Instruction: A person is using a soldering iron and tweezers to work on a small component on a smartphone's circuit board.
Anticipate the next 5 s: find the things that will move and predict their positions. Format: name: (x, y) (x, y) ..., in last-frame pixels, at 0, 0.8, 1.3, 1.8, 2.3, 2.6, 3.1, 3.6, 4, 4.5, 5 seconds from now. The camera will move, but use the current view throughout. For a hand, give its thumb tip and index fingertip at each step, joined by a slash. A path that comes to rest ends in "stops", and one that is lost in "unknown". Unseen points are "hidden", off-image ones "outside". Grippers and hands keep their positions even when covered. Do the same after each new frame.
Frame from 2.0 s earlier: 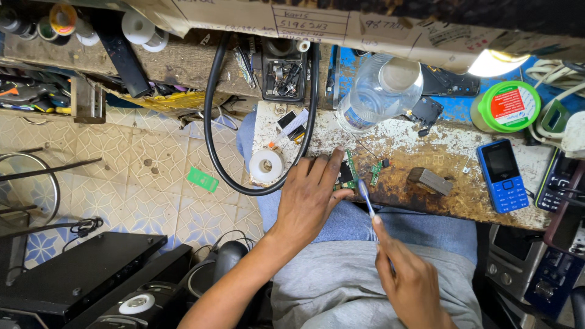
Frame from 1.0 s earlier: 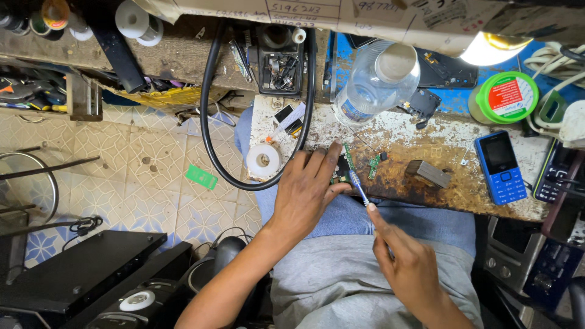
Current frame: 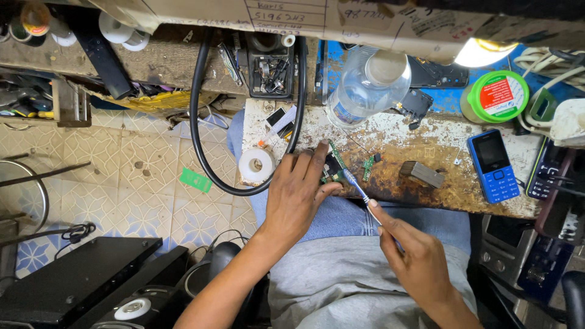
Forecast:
blue and white toothbrush: (370, 204) (370, 204) (363, 211) (363, 211) (371, 206) (360, 214) (372, 202) (364, 209) (362, 210) (357, 197) (353, 184)
right hand: (381, 235)/(369, 206) (377, 235)/(367, 208) (376, 237)/(364, 210) (379, 237)/(367, 209) (377, 238)/(369, 210) (375, 241)/(366, 213) (379, 231)/(377, 203) (373, 238)/(366, 208) (370, 241)/(364, 208) (363, 228)/(357, 196) (360, 219)/(353, 186)

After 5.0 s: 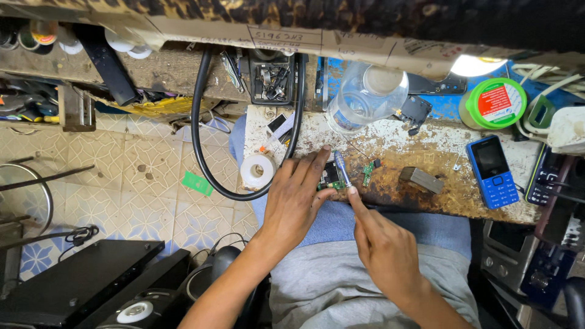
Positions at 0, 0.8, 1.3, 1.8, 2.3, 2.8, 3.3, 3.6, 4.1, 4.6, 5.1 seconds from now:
blue and white toothbrush: (352, 191) (355, 192) (353, 190) (355, 205) (356, 215) (364, 185) (393, 208) (404, 210) (386, 219) (365, 239) (366, 239)
clear plastic bottle with white cap: (367, 97) (367, 97) (367, 97) (367, 97) (367, 97) (367, 97) (367, 97) (355, 106) (287, 246) (300, 246) (300, 242)
left hand: (336, 194)/(326, 148) (336, 194)/(327, 149) (336, 193)/(327, 150) (336, 193)/(328, 149) (337, 195)/(326, 148) (341, 195)/(327, 149) (373, 162)/(328, 86) (373, 146)/(335, 90) (293, 280)/(270, 225) (302, 277)/(284, 227) (299, 270)/(283, 226)
right hand: (359, 226)/(352, 194) (362, 223)/(354, 190) (361, 219)/(353, 187) (364, 235)/(355, 202) (365, 247)/(356, 214) (365, 214)/(364, 184) (391, 243)/(399, 208) (402, 246)/(410, 211) (389, 254)/(391, 216) (377, 265)/(368, 232) (378, 264)/(369, 232)

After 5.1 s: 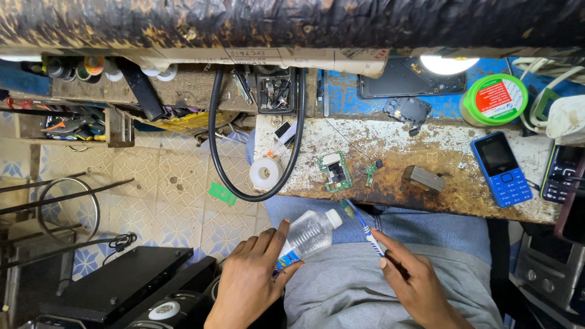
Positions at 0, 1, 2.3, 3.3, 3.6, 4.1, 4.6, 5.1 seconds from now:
blue and white toothbrush: (370, 237) (370, 237) (393, 216) (383, 214) (366, 219) (357, 212) (357, 210) (366, 219)
clear plastic bottle with white cap: (303, 238) (299, 236) (347, 91) (360, 95) stops
left hand: (303, 263)/(287, 222) (297, 261)/(282, 221) (357, 124)/(337, 76) (307, 200)/(328, 168) (311, 189)/(322, 165) (315, 186)/(323, 166) stops
right hand: (382, 261)/(373, 230) (383, 262)/(373, 230) (399, 244)/(397, 217) (390, 243)/(389, 213) (380, 241)/(369, 216) (372, 231)/(358, 208) (374, 232)/(359, 209) (384, 240)/(368, 217)

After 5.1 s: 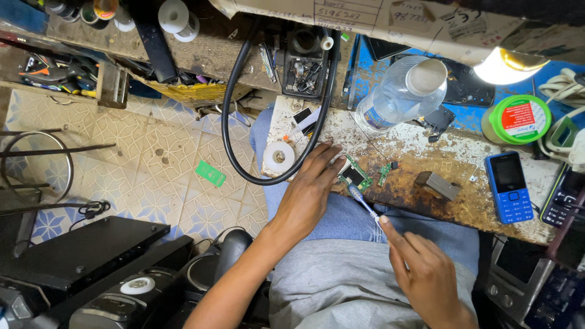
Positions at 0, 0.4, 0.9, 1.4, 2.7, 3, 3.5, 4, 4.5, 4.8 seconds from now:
blue and white toothbrush: (378, 219) (379, 220) (379, 217) (373, 210) (375, 219) (390, 229) (389, 231) (397, 226) (383, 221) (383, 217)
right hand: (393, 242)/(382, 217) (392, 243)/(382, 218) (393, 242)/(382, 216) (388, 237)/(377, 211) (389, 242)/(382, 219) (400, 249)/(394, 227) (402, 253)/(395, 231) (405, 248)/(401, 226) (393, 247)/(389, 222) (394, 242)/(388, 217)

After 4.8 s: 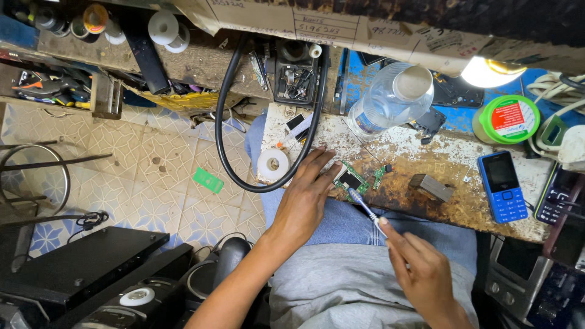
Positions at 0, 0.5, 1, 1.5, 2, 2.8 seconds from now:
blue and white toothbrush: (378, 221) (374, 221) (375, 229) (365, 237) (374, 224) (398, 221)
left hand: (332, 182)/(341, 165) (333, 183)/(341, 165) (333, 186)/(344, 170) (334, 186)/(345, 170) (333, 186)/(342, 172) (347, 196)/(355, 163)
right hand: (389, 245)/(382, 221) (388, 246)/(375, 218) (395, 253)/(383, 225) (386, 255)/(374, 230) (385, 253)/(377, 229) (402, 253)/(408, 222)

